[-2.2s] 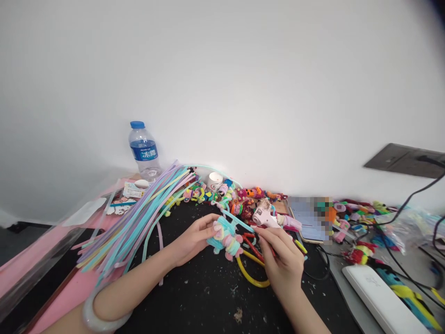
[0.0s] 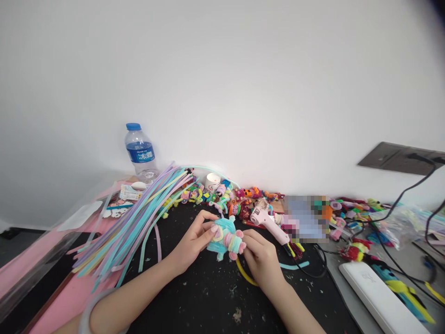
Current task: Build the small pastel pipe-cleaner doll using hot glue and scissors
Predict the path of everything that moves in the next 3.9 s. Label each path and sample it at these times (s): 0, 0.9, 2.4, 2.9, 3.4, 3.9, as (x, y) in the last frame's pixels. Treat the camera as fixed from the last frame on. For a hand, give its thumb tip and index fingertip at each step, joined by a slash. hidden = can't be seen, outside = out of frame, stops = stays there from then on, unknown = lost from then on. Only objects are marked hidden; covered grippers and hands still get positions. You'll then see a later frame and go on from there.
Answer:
pastel pipe-cleaner doll: (227, 239) (229, 241) (219, 220) (216, 219) (222, 222) (223, 224)
light blue pipe cleaner: (285, 266) (284, 269) (233, 245) (229, 248) (230, 242) (233, 242)
left hand: (217, 227)/(217, 222) (219, 233)/(219, 228) (214, 217)/(217, 220) (215, 221)/(217, 222) (217, 221)/(218, 219) (217, 224)/(211, 219)
right hand: (242, 241)/(233, 246) (239, 242)/(234, 258) (234, 250)/(225, 240) (233, 255)/(221, 242) (235, 249)/(225, 244) (237, 249)/(227, 246)

